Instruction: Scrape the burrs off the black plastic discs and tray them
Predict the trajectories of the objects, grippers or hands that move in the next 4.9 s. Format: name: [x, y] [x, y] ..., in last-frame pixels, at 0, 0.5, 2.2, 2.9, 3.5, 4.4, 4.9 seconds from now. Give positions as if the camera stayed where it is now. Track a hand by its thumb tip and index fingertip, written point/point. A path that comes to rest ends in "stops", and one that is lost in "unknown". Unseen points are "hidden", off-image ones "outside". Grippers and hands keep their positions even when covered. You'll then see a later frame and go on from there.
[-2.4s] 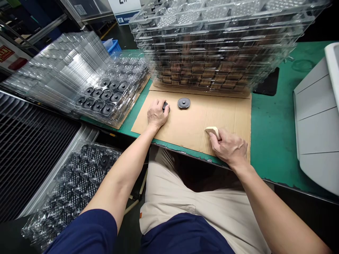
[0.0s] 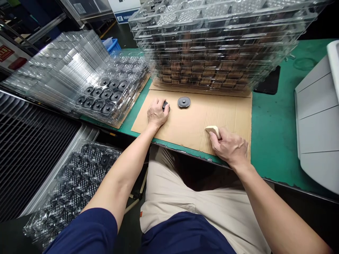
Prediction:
black plastic disc: [165, 106] [165, 106] hidden [164, 140] [195, 196] [206, 211] [191, 207]
cream-colored scraper: [213, 130] [214, 130] [209, 133] [227, 132] [232, 180] [225, 211] [217, 202]
left hand: [168, 105]/[166, 101] [168, 105]/[166, 101] [165, 107]/[166, 107] [156, 139]/[156, 134] [183, 208]/[198, 226] [211, 241]/[199, 180] [192, 228]/[187, 180]
right hand: [212, 134]/[220, 140] [212, 133]/[220, 140] [208, 135]/[214, 144] [223, 136]/[221, 136] [233, 187]/[230, 183] [231, 214]/[218, 210] [214, 221]/[216, 227]

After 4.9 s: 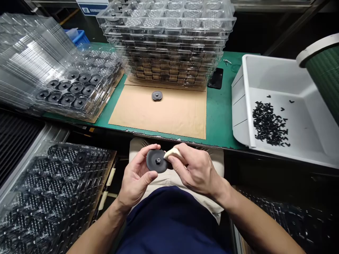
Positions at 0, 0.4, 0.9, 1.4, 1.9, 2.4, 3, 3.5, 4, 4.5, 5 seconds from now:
black plastic disc: [157, 161] [153, 163] [151, 166] [152, 164] [142, 162] [142, 167] [140, 166] [142, 166] [137, 157] [135, 152] [137, 158]
cream-colored scraper: [173, 154] [166, 166] [164, 171] [163, 161] [154, 168] [144, 157] [142, 157] [139, 157] [141, 149] [142, 145] [133, 152]
left hand: [157, 171]/[155, 146] [144, 161]/[152, 147] [143, 160]/[153, 152] [142, 160]/[152, 151] [134, 161]/[143, 150] [130, 158]/[144, 148] [130, 155]/[142, 154] [136, 153]/[150, 155] [126, 151]/[138, 146] [125, 151]/[133, 142] [128, 152]/[139, 143]
right hand: [171, 164]/[173, 168] [168, 167]/[172, 172] [164, 169]/[170, 173] [163, 168]/[168, 171] [156, 166]/[160, 167] [148, 158]/[146, 157] [147, 158]/[150, 160] [145, 159]/[142, 157] [144, 157]/[148, 156] [141, 154]/[148, 156] [138, 156]/[141, 155]

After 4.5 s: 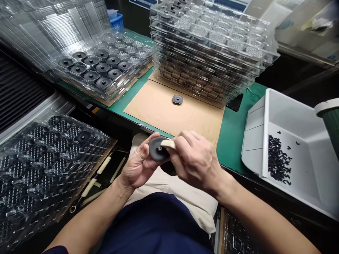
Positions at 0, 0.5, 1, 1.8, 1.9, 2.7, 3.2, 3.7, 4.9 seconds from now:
black plastic disc: [159, 149] [158, 155] [157, 152] [162, 172] [162, 153] [167, 152] [180, 161] [184, 159] [192, 167]
cream-colored scraper: [168, 144] [159, 148] [169, 155] [157, 163] [173, 149] [181, 169] [193, 171] [202, 173] [206, 179]
left hand: [151, 145]/[157, 138] [152, 147]/[162, 140] [152, 157]/[152, 136] [156, 154]/[165, 152] [158, 156]/[160, 141] [162, 155]/[162, 137] [176, 164]/[175, 146] [179, 159]/[180, 146] [189, 162]/[186, 155]
right hand: [167, 153]/[170, 157] [165, 154]/[166, 154] [172, 161]/[176, 166] [168, 162]/[168, 160] [170, 157]/[175, 161] [181, 157]/[178, 163] [190, 152]/[188, 171] [204, 152]/[191, 170] [203, 162]/[200, 175]

